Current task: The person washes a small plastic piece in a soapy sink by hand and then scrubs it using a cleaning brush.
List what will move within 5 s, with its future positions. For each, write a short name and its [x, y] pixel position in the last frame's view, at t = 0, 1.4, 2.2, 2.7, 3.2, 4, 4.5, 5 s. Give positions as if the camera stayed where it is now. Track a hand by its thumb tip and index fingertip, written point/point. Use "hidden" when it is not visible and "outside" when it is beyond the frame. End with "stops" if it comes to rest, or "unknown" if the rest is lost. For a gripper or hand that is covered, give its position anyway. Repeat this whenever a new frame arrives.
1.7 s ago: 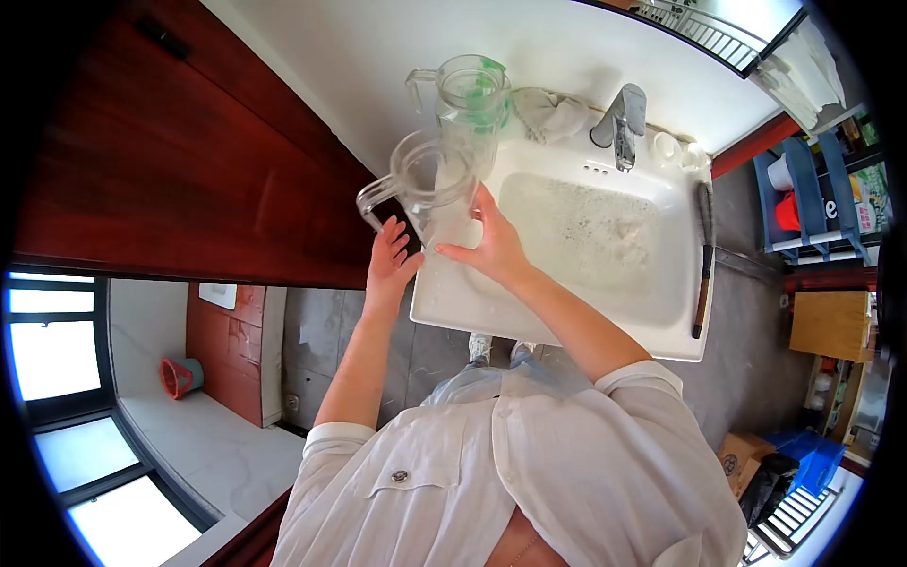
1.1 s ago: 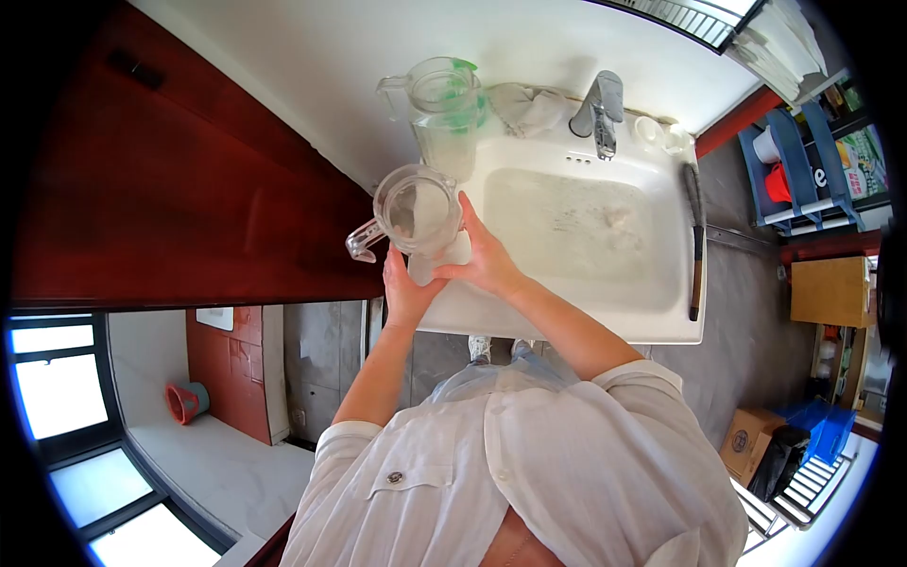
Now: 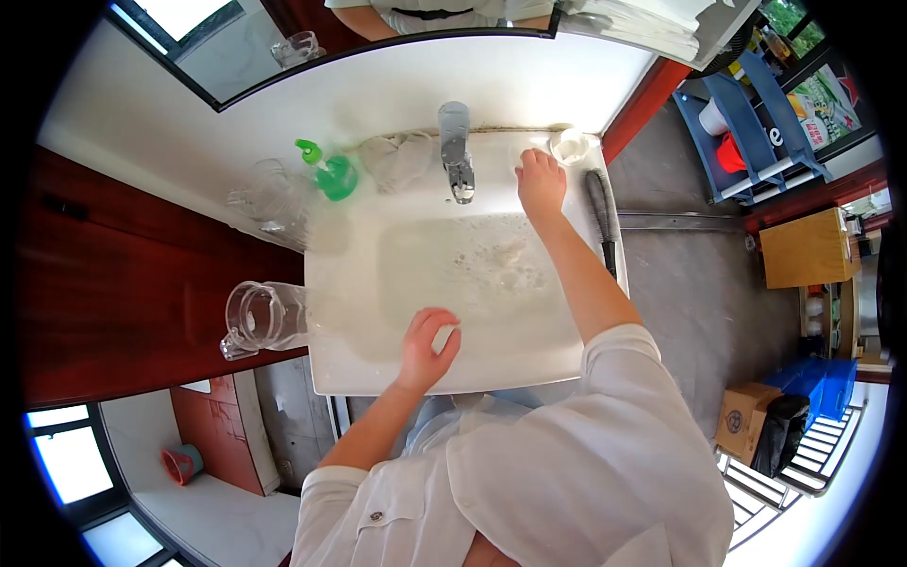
small white plastic lid: [536, 149] [457, 254] [481, 246] [487, 256] [475, 284] [464, 275] [460, 266] [469, 256]
small grey-white scrubbing cloth: [512, 264] [471, 262] [493, 257] [499, 257] [492, 276] [481, 273] [474, 271] [478, 265]
left hand: [454, 330]/[454, 321] [447, 244]/[453, 247] [465, 242]/[475, 236] [475, 234]/[480, 235] [475, 257]/[490, 270] [461, 247]/[476, 253] [461, 230]/[483, 247] [455, 239]/[471, 225]
right hand: [517, 170]/[526, 159] [476, 271]/[473, 254] [490, 262]/[494, 253] [498, 263]/[500, 254] [501, 286]/[498, 279] [478, 279]/[478, 270] [484, 271]/[488, 266] [482, 259]/[476, 258]

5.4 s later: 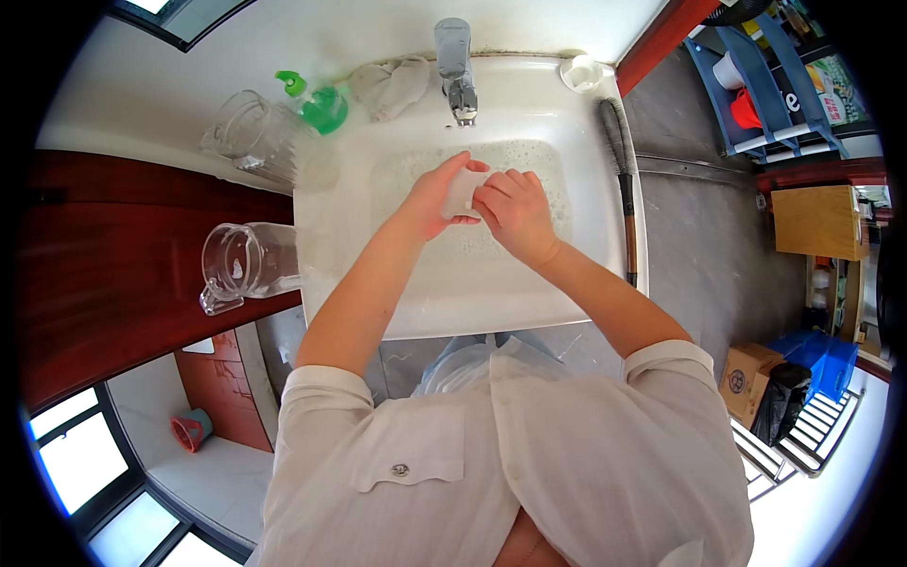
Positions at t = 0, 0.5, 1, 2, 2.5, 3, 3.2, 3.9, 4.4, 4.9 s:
small white plastic lid: [463, 193] [460, 197] [429, 199] [444, 194] [445, 188] [426, 179] [419, 179] [442, 181] [451, 181] [451, 190]
small grey-white scrubbing cloth: [480, 197] [478, 203] [497, 191] [456, 192] [450, 182] [452, 190] [507, 177] [449, 185] [462, 189] [456, 186]
left hand: [467, 159]/[483, 163] [437, 173]/[450, 160] [408, 173]/[445, 163] [430, 170]/[453, 160] [429, 165]/[463, 151] [416, 154]/[443, 151] [398, 151]/[429, 148] [419, 155]/[448, 153] [436, 157]/[455, 156] [431, 162]/[456, 162]
right hand: [479, 204]/[478, 201] [488, 198]/[480, 202] [494, 192]/[498, 182] [472, 204]/[469, 191] [458, 182]/[459, 167] [473, 203]/[463, 200] [509, 188]/[504, 185] [460, 203]/[454, 187] [463, 199]/[467, 200] [476, 192]/[461, 180]

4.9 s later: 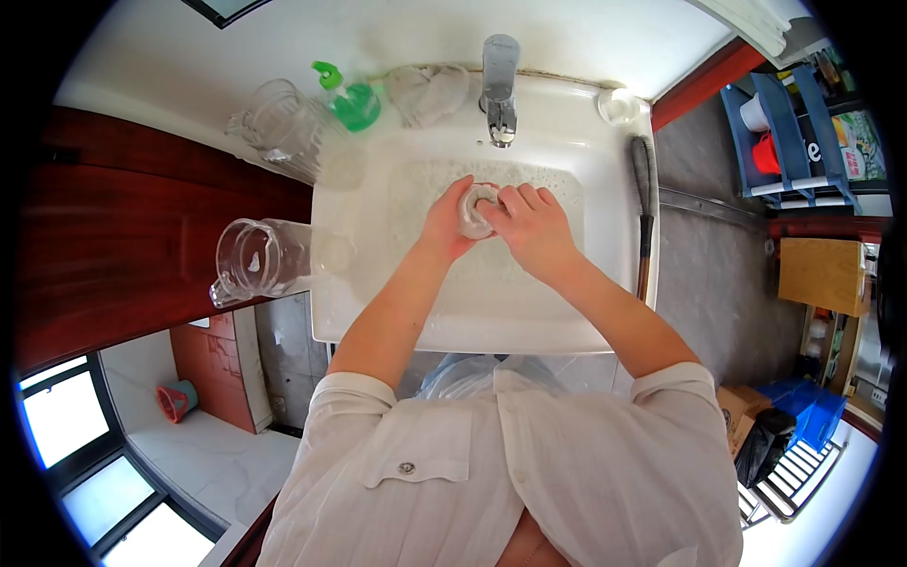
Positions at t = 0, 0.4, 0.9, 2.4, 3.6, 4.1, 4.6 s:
small white plastic lid: [478, 210] [469, 206] [460, 216] [471, 202] [481, 202] [473, 211] [496, 216]
small grey-white scrubbing cloth: [486, 210] [490, 225] [494, 201] [484, 203] [497, 206] [516, 213] [511, 203]
left hand: [461, 178]/[486, 182] [448, 179]/[463, 180] [437, 194]/[460, 195] [456, 179]/[476, 187] [468, 185]/[477, 183] [458, 185]/[470, 181] [500, 209]/[502, 190]
right hand: [505, 219]/[492, 205] [496, 220]/[489, 221] [502, 210]/[495, 190] [483, 216]/[486, 201] [496, 211]/[500, 210] [507, 204]/[511, 208] [509, 193]/[515, 192]

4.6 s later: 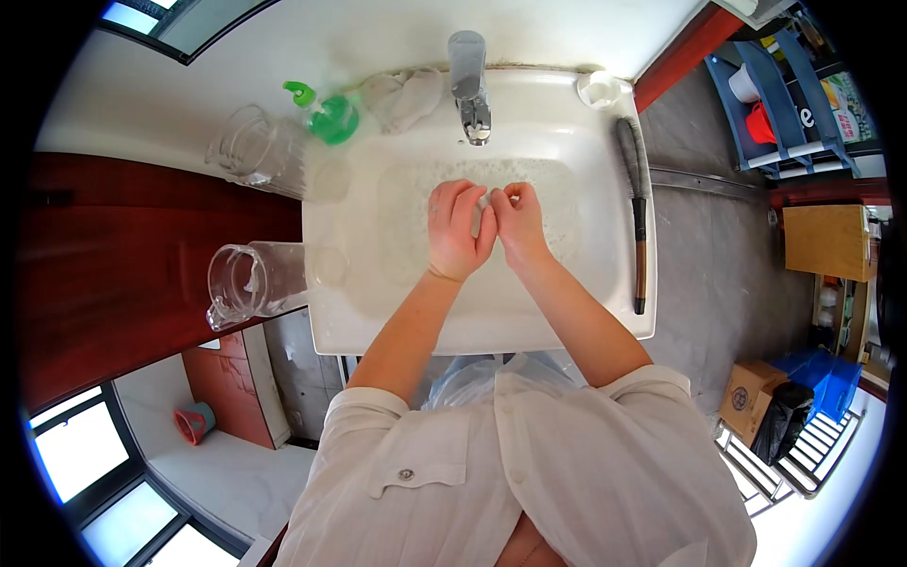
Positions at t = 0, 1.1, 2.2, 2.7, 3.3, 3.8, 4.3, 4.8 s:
small white plastic lid: [478, 215] [453, 211] [468, 221] [467, 216] [442, 204] [445, 211] [449, 220] [452, 211]
small grey-white scrubbing cloth: [495, 200] [485, 205] [466, 191] [464, 191] [451, 226] [470, 215] [496, 208] [461, 201]
left hand: [481, 207]/[480, 188] [480, 223]/[444, 188] [486, 241]/[457, 198] [481, 237]/[457, 196] [418, 193]/[454, 188] [425, 199]/[451, 189] [452, 228]/[447, 207] [458, 223]/[449, 208]
right hand: [491, 190]/[498, 189] [485, 206]/[486, 198] [472, 193]/[465, 186] [475, 196]/[467, 187] [465, 243]/[458, 227] [476, 229]/[474, 212] [501, 209]/[498, 205] [466, 205]/[461, 200]

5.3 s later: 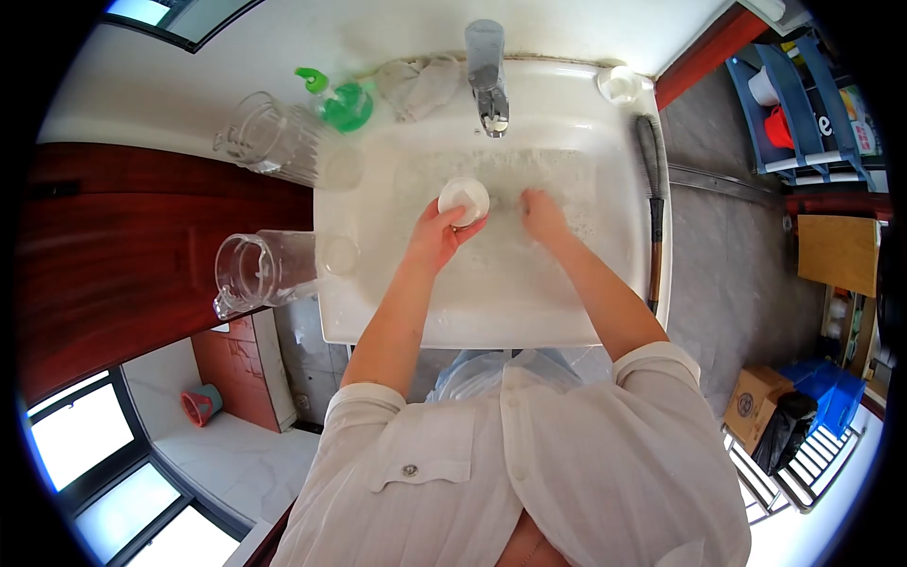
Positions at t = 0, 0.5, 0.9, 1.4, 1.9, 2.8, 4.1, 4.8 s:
small white plastic lid: [463, 201] [469, 225] [468, 211] [456, 202] [463, 196] [473, 208] [474, 207] [481, 204]
small grey-white scrubbing cloth: [523, 207] [487, 215] [495, 200] [519, 198] [515, 177] [491, 209] [489, 215] [491, 222]
left hand: [462, 205]/[461, 189] [467, 222]/[478, 215] [467, 209]/[469, 198] [456, 204]/[453, 189] [457, 199]/[459, 186] [453, 188]/[477, 181] [458, 183]/[477, 176] [474, 182]/[490, 179]
right hand: [520, 210]/[523, 197] [492, 218]/[488, 206] [487, 208]/[492, 193] [515, 205]/[519, 193] [511, 186]/[518, 165] [501, 222]/[497, 209] [507, 215]/[496, 213] [506, 230]/[495, 226]

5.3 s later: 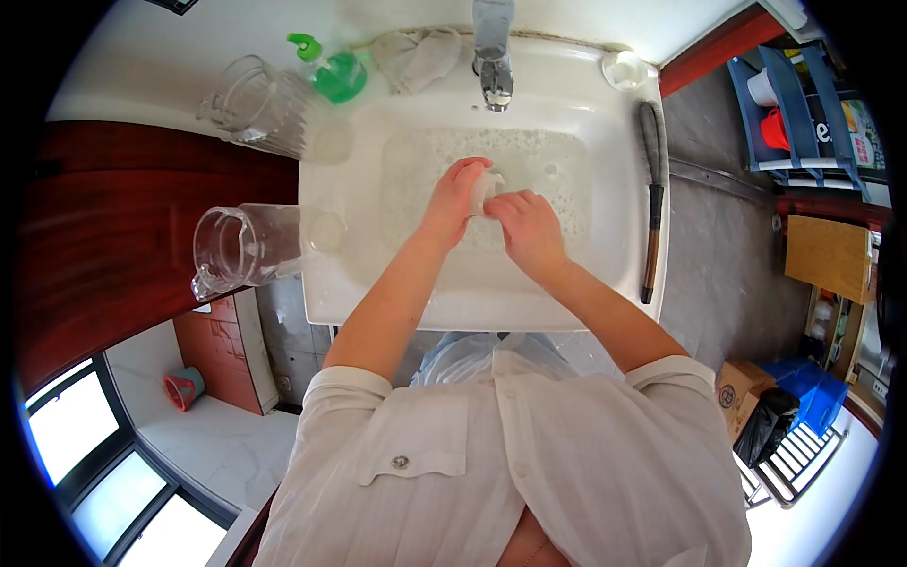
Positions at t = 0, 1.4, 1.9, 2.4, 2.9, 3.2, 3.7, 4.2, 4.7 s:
small white plastic lid: [485, 191] [455, 172] [458, 172] [463, 187] [468, 186] [469, 190] [477, 175] [483, 176] [475, 182]
small grey-white scrubbing cloth: [492, 207] [501, 173] [482, 174] [480, 183] [477, 193] [500, 181] [498, 191] [525, 181] [526, 159]
left hand: [478, 170]/[491, 168] [453, 165]/[459, 167] [452, 166]/[454, 169] [442, 163]/[468, 156] [455, 157]/[474, 156] [457, 162]/[474, 164] [459, 146]/[469, 141] [464, 164]/[476, 161] [467, 204]/[461, 156]
right hand: [505, 211]/[493, 204] [499, 166]/[501, 164] [489, 172]/[491, 169] [512, 194]/[514, 179] [482, 221]/[482, 206] [510, 194]/[509, 182] [495, 184]/[492, 180] [520, 172]/[521, 177] [526, 174]/[522, 151]

